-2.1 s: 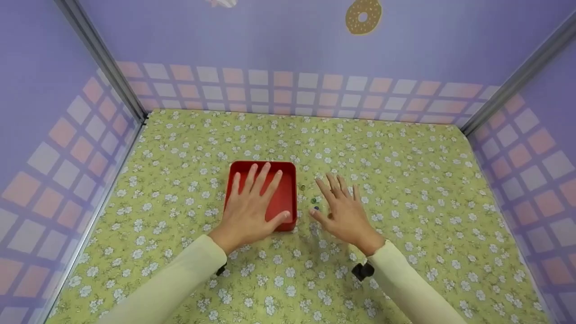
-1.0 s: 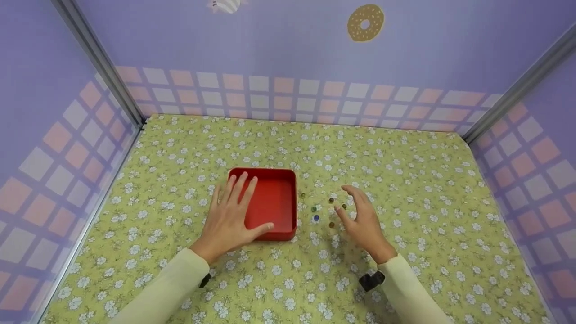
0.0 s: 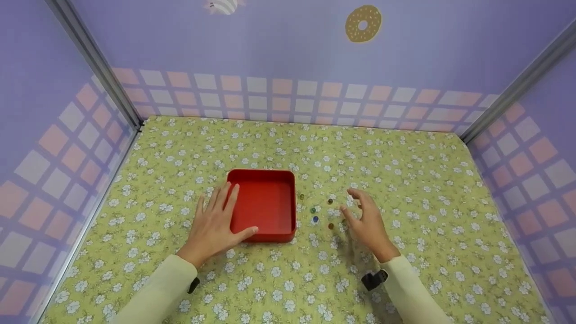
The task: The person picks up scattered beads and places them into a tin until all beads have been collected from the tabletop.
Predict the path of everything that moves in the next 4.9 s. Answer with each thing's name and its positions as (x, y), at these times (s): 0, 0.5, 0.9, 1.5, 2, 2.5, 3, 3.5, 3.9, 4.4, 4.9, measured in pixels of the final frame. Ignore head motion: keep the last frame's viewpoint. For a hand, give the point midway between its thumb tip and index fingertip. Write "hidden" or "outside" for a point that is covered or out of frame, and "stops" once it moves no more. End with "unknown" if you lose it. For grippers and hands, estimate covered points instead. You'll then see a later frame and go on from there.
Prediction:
right hand: (340, 195) (347, 195) (354, 195) (350, 202) (349, 207) (344, 211) (341, 215) (339, 216) (339, 217) (339, 214) (337, 211)

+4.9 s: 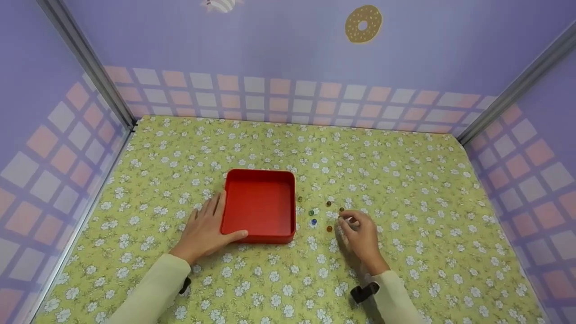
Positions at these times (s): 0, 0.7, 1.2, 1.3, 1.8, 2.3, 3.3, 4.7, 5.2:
olive-yellow glass bead: (340, 217) (335, 215) (331, 215) (329, 215) (321, 214) (313, 215) (303, 219) (285, 222) (286, 222)
right hand: (336, 214) (331, 210) (328, 210) (326, 210) (319, 209) (312, 208) (299, 211) (284, 213) (285, 212)

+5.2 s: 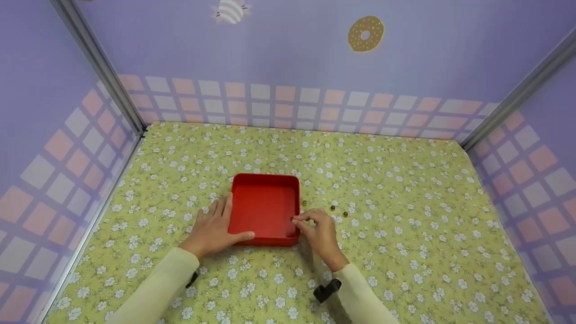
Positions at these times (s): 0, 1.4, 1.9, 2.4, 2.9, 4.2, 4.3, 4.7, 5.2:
olive-yellow glass bead: (292, 220) (292, 195) stops
right hand: (289, 215) (299, 209) (301, 209) (307, 208) (312, 207) (321, 208) (321, 209) (324, 210) (326, 211)

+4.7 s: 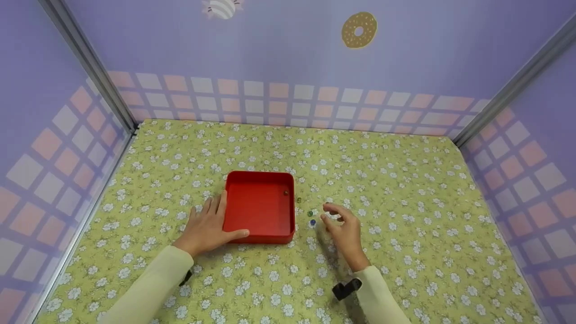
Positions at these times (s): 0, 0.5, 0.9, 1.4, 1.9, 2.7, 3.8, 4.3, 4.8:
right hand: (319, 207) (321, 207) (322, 210) (323, 213) (324, 217) (324, 221) stops

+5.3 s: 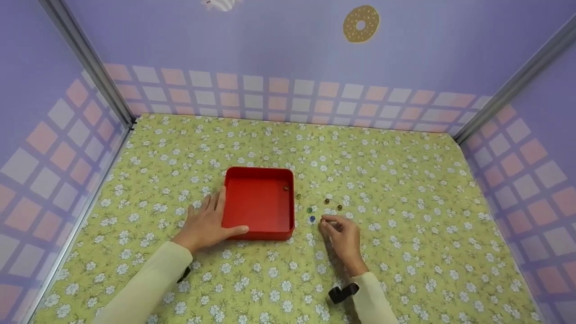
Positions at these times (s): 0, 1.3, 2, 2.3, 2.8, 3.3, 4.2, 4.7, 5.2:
amber glass bead: (322, 219) (313, 217) (309, 217) (307, 217) (304, 216) (301, 215) (292, 213) (234, 186) (234, 186)
right hand: (318, 216) (311, 214) (305, 214) (305, 214) (302, 213) (299, 212) (292, 211) (291, 211) (296, 209)

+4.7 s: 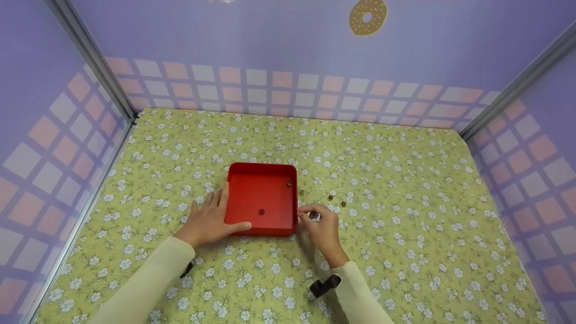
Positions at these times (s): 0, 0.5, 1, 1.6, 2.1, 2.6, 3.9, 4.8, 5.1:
right hand: (295, 207) (300, 205) (304, 202) (309, 203) (311, 204) stops

